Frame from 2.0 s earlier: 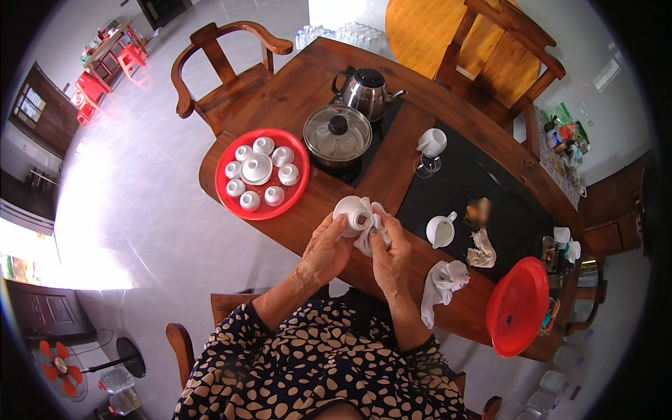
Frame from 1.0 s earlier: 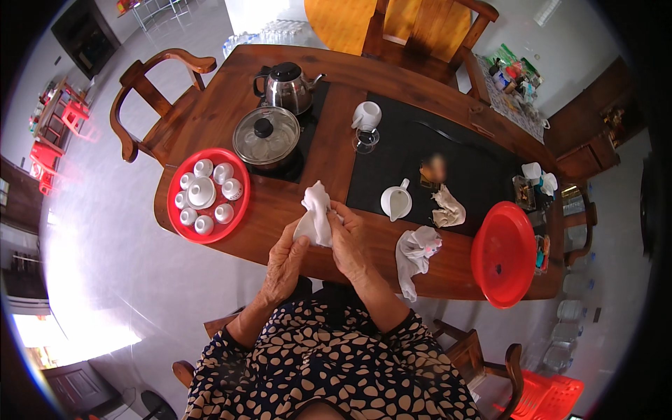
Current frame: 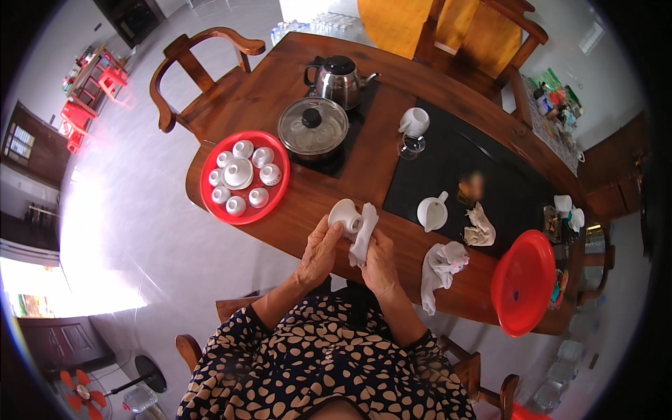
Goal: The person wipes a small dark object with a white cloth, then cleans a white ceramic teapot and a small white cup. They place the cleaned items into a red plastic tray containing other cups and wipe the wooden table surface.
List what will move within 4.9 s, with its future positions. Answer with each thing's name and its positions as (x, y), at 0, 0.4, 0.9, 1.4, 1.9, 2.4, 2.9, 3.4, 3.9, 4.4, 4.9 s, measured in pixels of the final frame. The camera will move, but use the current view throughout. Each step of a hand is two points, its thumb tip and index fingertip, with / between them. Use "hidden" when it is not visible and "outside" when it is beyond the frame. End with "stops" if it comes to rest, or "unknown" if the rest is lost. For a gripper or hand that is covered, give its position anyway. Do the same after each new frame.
small white ceramic tea strainer: (345, 217) (336, 218) (332, 225) (325, 201) (322, 194) stops
white ceramic tea pitcher: (433, 213) (433, 213) (433, 213) (433, 213) (433, 213) (433, 213) (425, 214) (399, 218) (371, 239) (363, 233) (364, 232)
white wiping cloth: (363, 233) (373, 233) (344, 241) (376, 259) (388, 261) (409, 272) (427, 264) (404, 239) (388, 216) (413, 223) (383, 229)
left hand: (339, 225)/(348, 214) (331, 225)/(340, 215) (332, 236)/(330, 230) (327, 219)/(324, 212) (326, 221)/(320, 201) (407, 224)/(403, 207) (415, 216)/(413, 203) (400, 232)/(401, 217) (363, 234)/(370, 218) (363, 229)/(363, 214) (359, 227)/(364, 210)
right hand: (362, 232)/(350, 227) (372, 229)/(363, 222) (347, 237)/(343, 238) (380, 258)/(383, 248) (391, 261)/(396, 253) (414, 271)/(411, 264) (434, 264)/(431, 257) (408, 249)/(418, 230) (387, 211)/(386, 200) (413, 222)/(419, 204) (390, 233)/(380, 212)

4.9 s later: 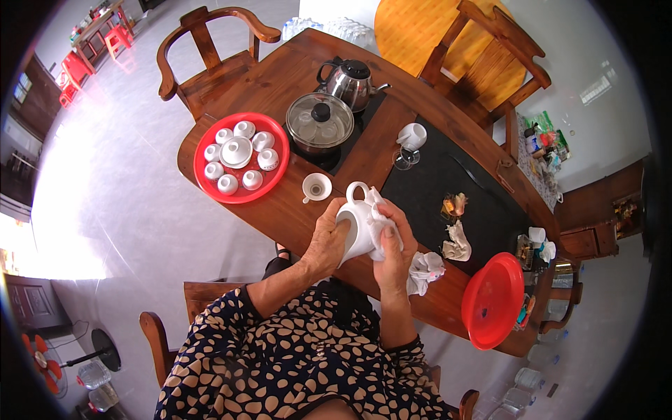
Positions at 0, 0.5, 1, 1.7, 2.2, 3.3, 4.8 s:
white ceramic tea pitcher: (358, 227) (352, 218) (346, 212) (350, 216) (354, 238) (365, 196) (377, 198)
white wiping cloth: (381, 224) (360, 227) (358, 228) (374, 216) (366, 223) (403, 195) (401, 203)
left hand: (352, 222)/(358, 207) (356, 222)/(356, 210) (355, 222)/(353, 203) (347, 223)/(339, 202) (354, 233)/(344, 215) (343, 205)/(354, 217) (352, 213)/(350, 241)
right hand: (388, 228)/(380, 208) (363, 230)/(360, 221) (351, 233)/(353, 223) (363, 224)/(375, 202) (371, 233)/(362, 211) (407, 188)/(407, 175) (412, 199)/(399, 184)

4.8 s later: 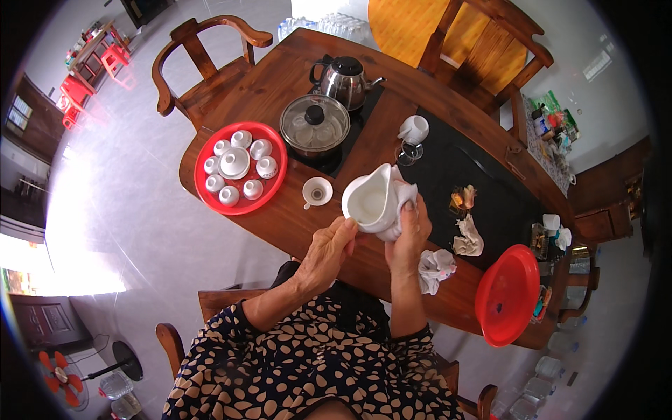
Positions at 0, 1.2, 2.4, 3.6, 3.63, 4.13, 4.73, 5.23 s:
white ceramic tea pitcher: (373, 204) (363, 194) (368, 212) (361, 213) (362, 213) (359, 214) (380, 256) (368, 227)
white wiping cloth: (401, 205) (386, 221) (367, 248) (373, 246) (373, 247) (375, 236) (388, 230) (383, 203)
left hand: (350, 219)/(350, 247) (345, 213)/(353, 220) (355, 232)/(348, 236) (346, 233)/(340, 236) (347, 233)/(340, 236) (348, 235)/(346, 232) (364, 268)/(348, 268) (348, 231)/(344, 232)
right hand: (412, 200)/(399, 184) (395, 216)/(389, 196) (357, 245)/(355, 228) (380, 226)/(361, 219) (381, 228)/(362, 221) (366, 237)/(370, 215) (379, 223)/(369, 225) (392, 199)/(381, 192)

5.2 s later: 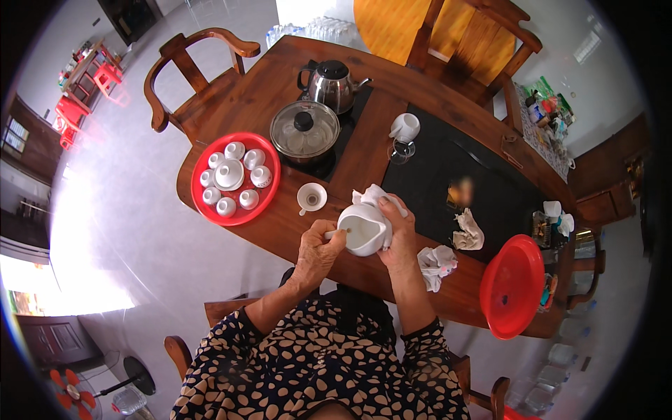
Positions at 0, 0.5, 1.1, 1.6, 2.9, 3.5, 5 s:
white ceramic tea pitcher: (363, 229) (338, 220) (341, 246) (353, 263) (331, 222) (337, 229) (348, 242)
white wiping cloth: (376, 204) (337, 242) (343, 230) (353, 233) (348, 222) (354, 211) (347, 222)
left hand: (344, 234)/(340, 236) (348, 230)/(349, 222) (345, 234)/(349, 230) (355, 255)/(360, 247) (310, 210)/(333, 210) (322, 212)/(342, 213) (349, 243)/(358, 237)
right hand: (385, 199)/(373, 193) (332, 244)/(337, 225) (341, 231)/(336, 217) (346, 245)/(340, 222) (342, 253)/(351, 209) (351, 230)/(358, 202) (359, 245)/(348, 229)

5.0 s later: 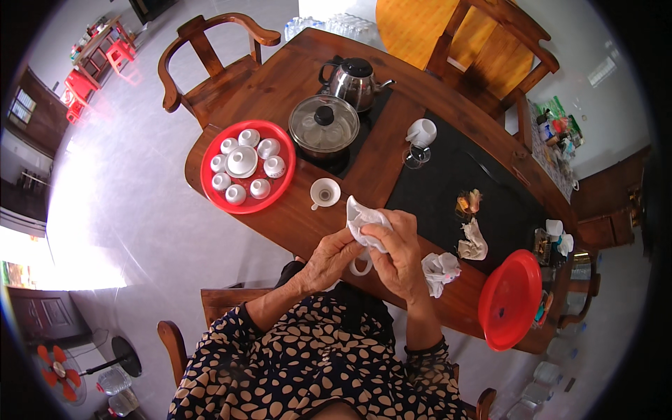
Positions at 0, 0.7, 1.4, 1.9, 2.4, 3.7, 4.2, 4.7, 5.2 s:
white ceramic tea pitcher: (362, 241) (362, 226) (351, 210) (353, 229) (362, 224) (353, 219) (359, 220) (354, 227) (349, 222)
white wiping cloth: (365, 222) (373, 212) (367, 244) (387, 236) (404, 220) (367, 233) (388, 220) (382, 214) (377, 224)
left hand: (364, 242)/(372, 237) (358, 223)/(369, 218) (353, 222)/(362, 224) (365, 253)/(365, 238) (373, 248)/(366, 241) (357, 241)/(358, 229) (357, 228)/(365, 217) (340, 222)/(359, 217) (328, 213)/(355, 206)
right hand: (374, 245)/(367, 228) (373, 231)/(373, 213) (367, 256)/(363, 243) (379, 245)/(382, 233) (416, 213)/(407, 209) (357, 244)/(359, 230) (378, 226)/(382, 209) (382, 216)/(377, 200) (371, 234)/(374, 211)

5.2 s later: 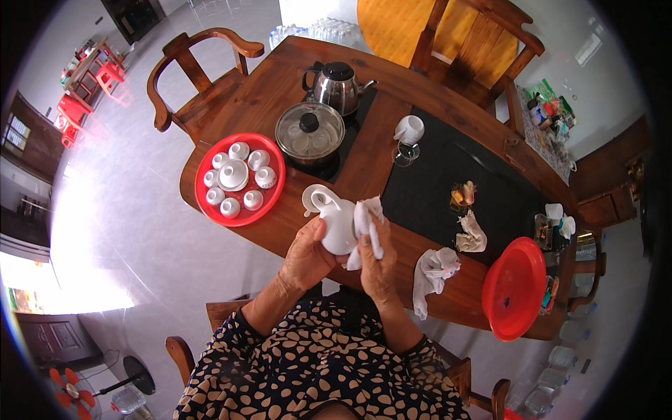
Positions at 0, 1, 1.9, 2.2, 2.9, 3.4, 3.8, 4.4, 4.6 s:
white ceramic tea pitcher: (338, 226) (351, 255) (352, 230) (364, 227) (391, 242) (399, 184) (395, 177) (395, 171) (395, 171)
white wiping cloth: (366, 226) (372, 233) (374, 240) (386, 235) (420, 240) (416, 240) (414, 240) (411, 241) (407, 240)
left hand: (315, 220)/(344, 209) (331, 248)/(358, 245) (328, 222)/(353, 213) (347, 226)/(361, 214) (365, 249)/(359, 249) (379, 187)/(378, 188) (377, 181)/(374, 183) (366, 175)/(366, 159) (330, 210)/(325, 177)
right hand: (361, 236)/(363, 213) (375, 219)/(358, 224) (378, 234)/(373, 212) (365, 251)/(381, 214) (416, 246)/(422, 227) (414, 236)/(416, 228) (412, 237)/(413, 229) (408, 235)/(411, 228) (403, 235)/(407, 226)

